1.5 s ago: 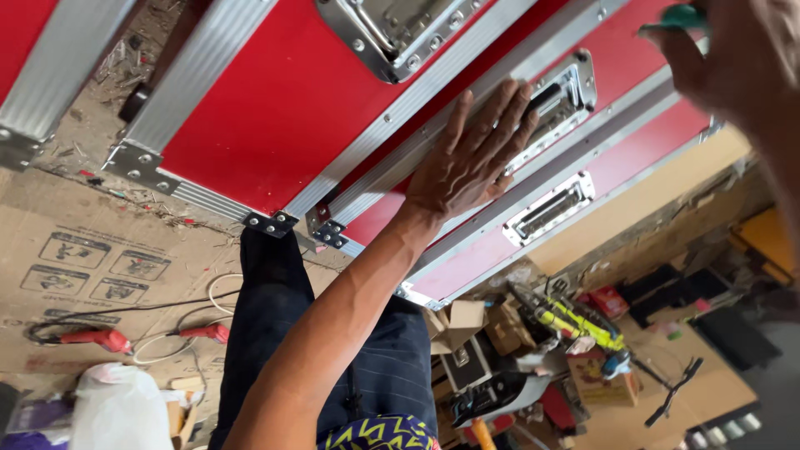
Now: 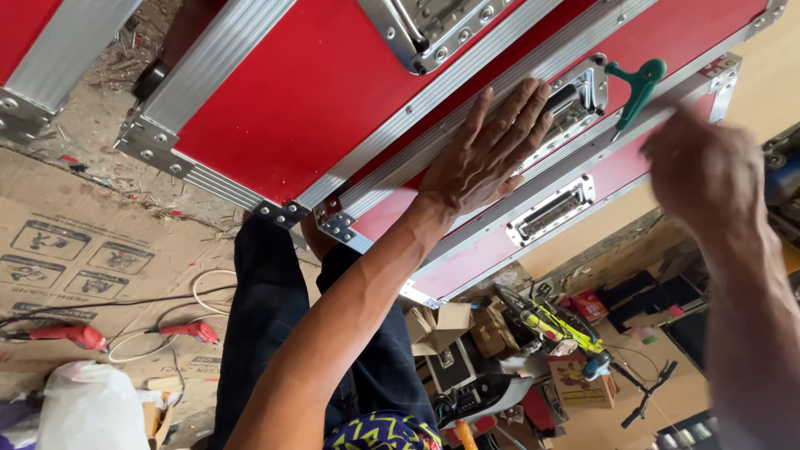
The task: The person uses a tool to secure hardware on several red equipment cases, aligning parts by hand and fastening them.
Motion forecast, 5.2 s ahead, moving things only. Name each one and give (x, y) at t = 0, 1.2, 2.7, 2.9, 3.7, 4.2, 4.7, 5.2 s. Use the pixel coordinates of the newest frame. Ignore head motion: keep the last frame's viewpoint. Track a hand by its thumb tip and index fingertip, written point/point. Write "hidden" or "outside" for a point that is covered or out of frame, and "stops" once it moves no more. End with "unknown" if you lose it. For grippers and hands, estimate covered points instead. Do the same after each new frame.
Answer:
green T-handle hex key: (639, 85) (646, 69) hidden hidden outside outside outside outside
left hand: (526, 180)/(551, 108) (525, 172)/(556, 97) (525, 158)/(563, 80) (524, 158)/(557, 82) (436, 83)/outside (441, 87)/(447, 3) stops
right hand: (654, 125)/(665, 93) (639, 102)/(655, 53) unknown

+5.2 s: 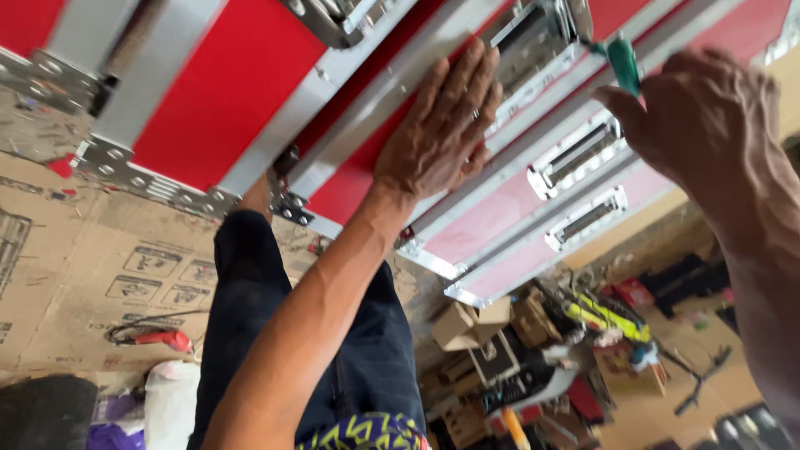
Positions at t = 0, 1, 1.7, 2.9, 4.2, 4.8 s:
green T-handle hex key: (621, 60) (632, 64) (618, 55) (624, 22) outside outside
left hand: (488, 139)/(494, 76) (492, 139)/(502, 77) (492, 131)/(495, 65) (484, 113)/(499, 46) (488, 118)/(504, 50) (498, 117)/(506, 46)
right hand: (614, 103)/(661, 122) (630, 104)/(684, 70) (640, 32)/(653, 47) (613, 5)/(639, 3) outside outside

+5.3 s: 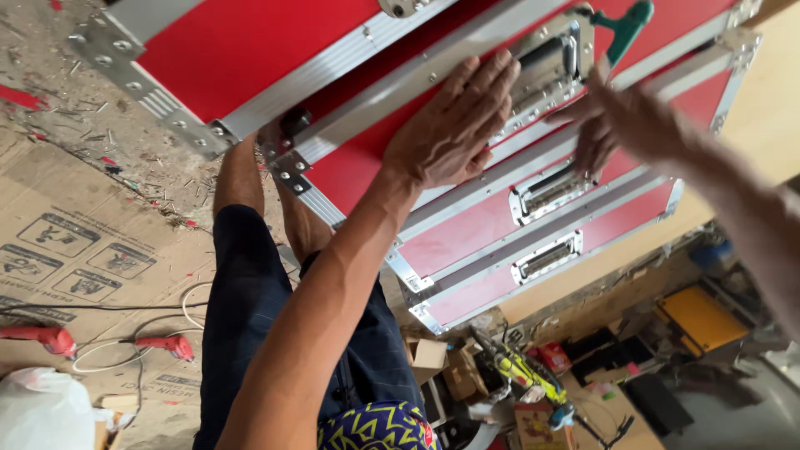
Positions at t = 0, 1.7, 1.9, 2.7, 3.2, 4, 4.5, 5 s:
green T-handle hex key: (625, 27) hidden hidden hidden (564, 5) (555, 8) (555, 56) (574, 22)
left hand: (492, 141)/(509, 81) (486, 146)/(504, 89) (487, 149)/(503, 94) (494, 148)/(505, 92) outside (475, 17)/outside outside outside
right hand: (590, 84)/(570, 67) (609, 64)/(628, 57) unknown

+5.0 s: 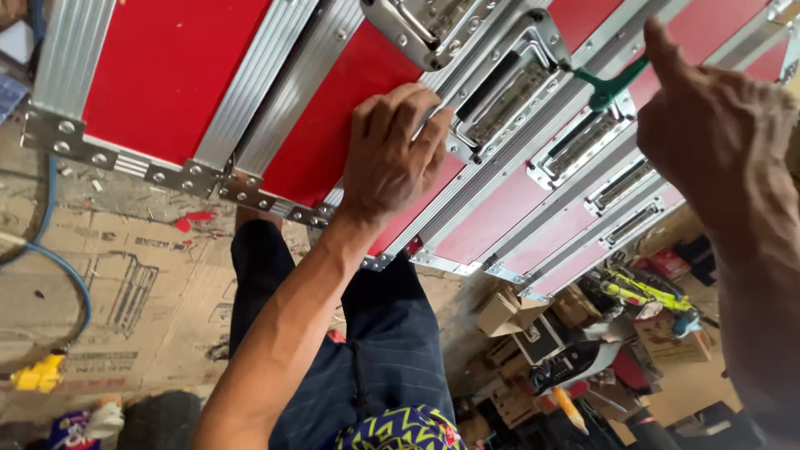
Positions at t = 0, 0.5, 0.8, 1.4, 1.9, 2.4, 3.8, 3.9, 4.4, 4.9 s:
green T-handle hex key: (608, 87) (599, 91) (602, 94) (608, 86) (604, 82) (584, 31) (594, 34) (591, 32) (591, 36) (591, 27)
left hand: (444, 130)/(447, 106) (447, 126)/(446, 105) (449, 131)/(449, 106) (448, 125)/(454, 97) (447, 118)/(453, 92) (448, 118)/(454, 90) (450, 123)/(458, 94) stops
right hand: (653, 108)/(652, 40) (612, 85)/(593, 146) (597, 130)/(636, 92) (598, 112)/(663, 76) (629, 52)/(640, 106) (618, 15)/(615, 64) (647, 61)/(622, 28) (638, 83)/(617, 53) (636, 77)/(609, 33) (584, 110)/(562, 89)

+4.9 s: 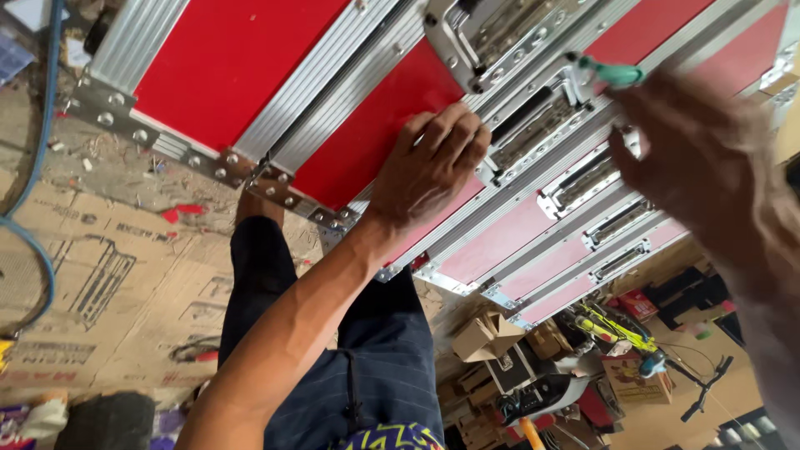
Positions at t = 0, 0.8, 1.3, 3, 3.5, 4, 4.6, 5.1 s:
green T-handle hex key: (614, 74) (614, 81) (598, 86) (594, 61) hidden hidden outside outside
left hand: (471, 147)/(480, 122) (471, 151)/(480, 125) (470, 154)/(479, 128) (465, 132)/(480, 117) (474, 131)/(479, 110) (475, 142)/(481, 122) (478, 143)/(486, 123) (481, 145)/(486, 122)
right hand: (599, 148)/(581, 126) (610, 105)/(596, 144) (595, 88)/(639, 104) (600, 43)/(616, 74) unknown

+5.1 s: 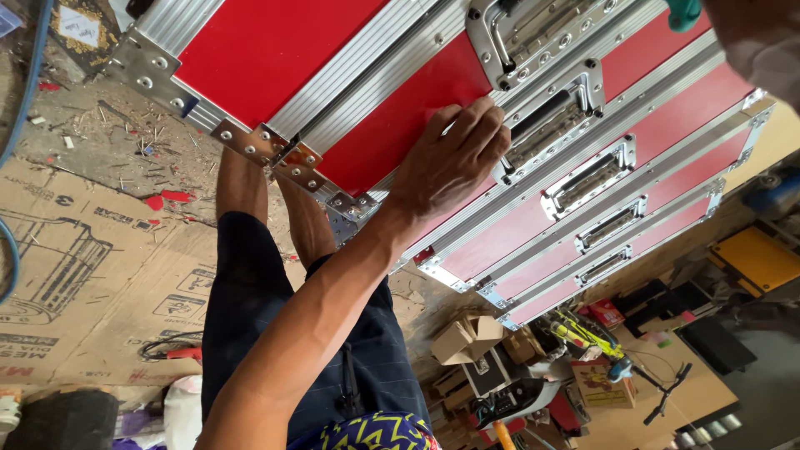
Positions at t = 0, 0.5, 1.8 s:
green T-handle hex key: (682, 13) (686, 2) (664, 13)
right hand: (663, 32)/(699, 40) (671, 20)/(676, 63) outside

